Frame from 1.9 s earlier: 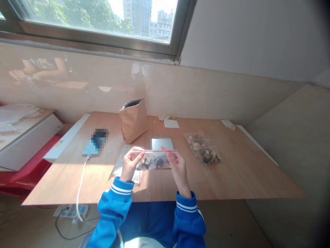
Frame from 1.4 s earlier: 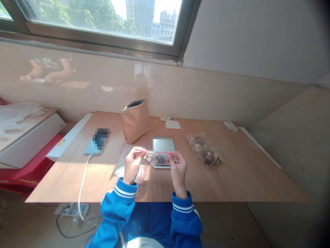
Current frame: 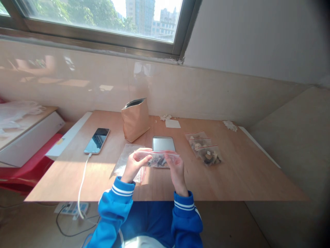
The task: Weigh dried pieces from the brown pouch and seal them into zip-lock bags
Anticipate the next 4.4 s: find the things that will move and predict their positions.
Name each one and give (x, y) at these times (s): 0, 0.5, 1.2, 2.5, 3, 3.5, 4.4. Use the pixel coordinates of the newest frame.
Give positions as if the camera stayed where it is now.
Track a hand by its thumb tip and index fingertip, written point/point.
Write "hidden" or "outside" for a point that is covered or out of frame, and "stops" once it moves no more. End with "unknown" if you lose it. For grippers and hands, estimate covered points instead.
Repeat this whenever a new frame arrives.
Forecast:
filled zip-lock bag: (157, 160) (156, 160) (156, 162) (149, 159) (146, 160) (149, 161) (215, 169)
left hand: (151, 155)/(152, 154) (151, 155)/(152, 156) (151, 157)/(151, 154) (150, 156)/(150, 156) (143, 154)/(142, 156) (135, 147)/(144, 155) (129, 141)/(114, 132)
right hand: (165, 154)/(163, 153) (161, 155)/(158, 155) (161, 157)/(157, 155) (151, 156)/(152, 155) (151, 153)/(149, 156) (170, 150)/(155, 159) (215, 161)/(221, 162)

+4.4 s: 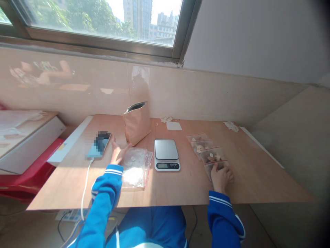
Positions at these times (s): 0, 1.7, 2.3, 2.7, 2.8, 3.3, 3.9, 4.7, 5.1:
brown paper pouch: (137, 124) (144, 146) (143, 140) (142, 136) (143, 136) (140, 129) stops
handful of dark dried pieces: hidden hidden hidden hidden hidden (169, 141) (163, 147) (166, 148) (166, 148)
left hand: (130, 145)/(115, 136) (130, 146)/(132, 137) (132, 147)/(133, 138) (131, 146)/(132, 139) (131, 146)/(131, 139) (134, 145)/(131, 141) stops
right hand: (218, 163)/(224, 163) (145, 147)/(137, 143) (150, 142)/(146, 140) (154, 131)/(150, 130) (159, 130)/(156, 128) (168, 145)/(166, 142) (171, 151)/(165, 145) (181, 168)/(177, 167) (187, 162)/(183, 159)

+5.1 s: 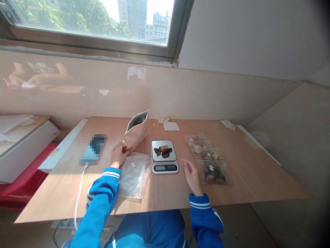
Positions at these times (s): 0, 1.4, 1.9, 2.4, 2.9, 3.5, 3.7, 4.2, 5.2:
brown paper pouch: (136, 132) (137, 147) (139, 147) (136, 144) (133, 141) (135, 138) (135, 135) (133, 134) (132, 133)
handful of brown dried pieces: hidden hidden hidden hidden hidden (162, 132) (174, 135) (167, 141) (175, 139)
left hand: (131, 148)/(128, 146) (118, 148)/(120, 139) (120, 148)/(122, 139) (120, 148)/(122, 140) (119, 148)/(119, 141) stops

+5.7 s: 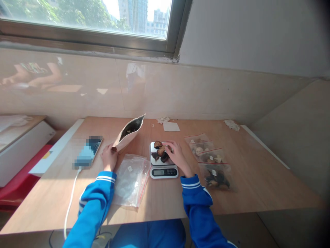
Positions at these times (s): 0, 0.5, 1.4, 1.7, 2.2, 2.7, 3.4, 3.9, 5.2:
brown paper pouch: (129, 133) (129, 129) (124, 128) stops
clear zip-lock bag with red strip: (130, 180) (130, 180) (130, 180) (130, 177) (133, 181) (132, 170) (136, 168) (139, 166) (138, 169)
handful of dark dried pieces: (160, 156) (160, 156) (160, 156) (160, 156) (160, 156) (160, 156) (181, 154) (149, 153) hidden
handful of brown dried pieces: (158, 145) (158, 145) (158, 145) (158, 145) (158, 145) (158, 145) (158, 145) (158, 145) (145, 150)
left hand: (116, 151)/(117, 146) (122, 147)/(119, 149) (107, 154)/(105, 148) (144, 182)/(138, 185) (141, 176)/(140, 183) (126, 160)/(127, 163) (130, 158)/(134, 160) (138, 159)/(141, 158) (129, 161)/(134, 160)
right hand: (166, 147)/(161, 144) (184, 163)/(179, 159) (184, 162)/(178, 159) (185, 162)/(179, 159) (145, 176)/(145, 186) (160, 157)/(168, 142) (175, 147)/(175, 150) (143, 147)/(145, 155) (139, 141)/(139, 147)

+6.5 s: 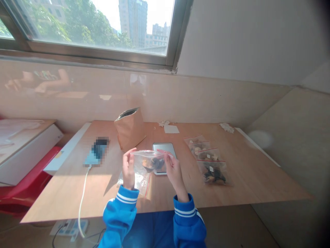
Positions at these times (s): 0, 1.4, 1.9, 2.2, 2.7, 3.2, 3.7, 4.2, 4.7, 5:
clear zip-lock bag with red strip: (149, 162) (158, 169) (158, 166) (156, 168) (158, 166) (158, 168) (159, 169) (156, 170) stops
left hand: (132, 156)/(135, 151) (139, 158)/(140, 161) (145, 157)/(143, 157) (141, 158)/(139, 157) (146, 159)/(148, 158) (147, 160)/(146, 160) (148, 161)/(148, 160) (150, 161)/(149, 161) (152, 162)/(152, 161) (153, 163)/(153, 164)
right hand: (166, 153)/(156, 154) (181, 156)/(178, 160) (180, 155)/(174, 155) (173, 157)/(170, 157) (176, 157)/(173, 155) (172, 159)/(169, 159) (173, 159)/(170, 159) (166, 161)/(164, 162) (163, 162)/(160, 159) (160, 162)/(157, 162)

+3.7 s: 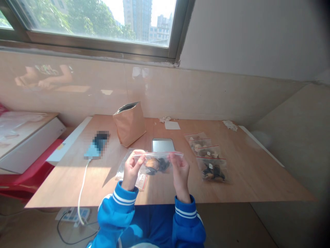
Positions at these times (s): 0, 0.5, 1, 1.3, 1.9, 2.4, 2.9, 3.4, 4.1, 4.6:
clear zip-lock bag with red strip: (156, 164) (153, 165) (152, 165) (152, 165) (149, 166) (150, 167) (148, 168) (144, 170) (143, 167) (138, 165)
left hand: (145, 155)/(145, 155) (147, 156)/(147, 156) (149, 157)/(150, 156) (150, 157)/(151, 159) (148, 160)/(146, 163) (148, 159)/(147, 161) (148, 159)/(149, 163) (141, 156)/(141, 159) (139, 155)/(139, 157) (132, 154)/(131, 156)
right hand: (171, 154)/(168, 155) (163, 156)/(162, 157) (160, 156)/(157, 154) (157, 157)/(155, 156) (154, 161)/(151, 157) (156, 160)/(152, 160) (157, 157)/(151, 162) (148, 159)/(148, 166) (152, 158)/(148, 165) (148, 162)/(146, 163)

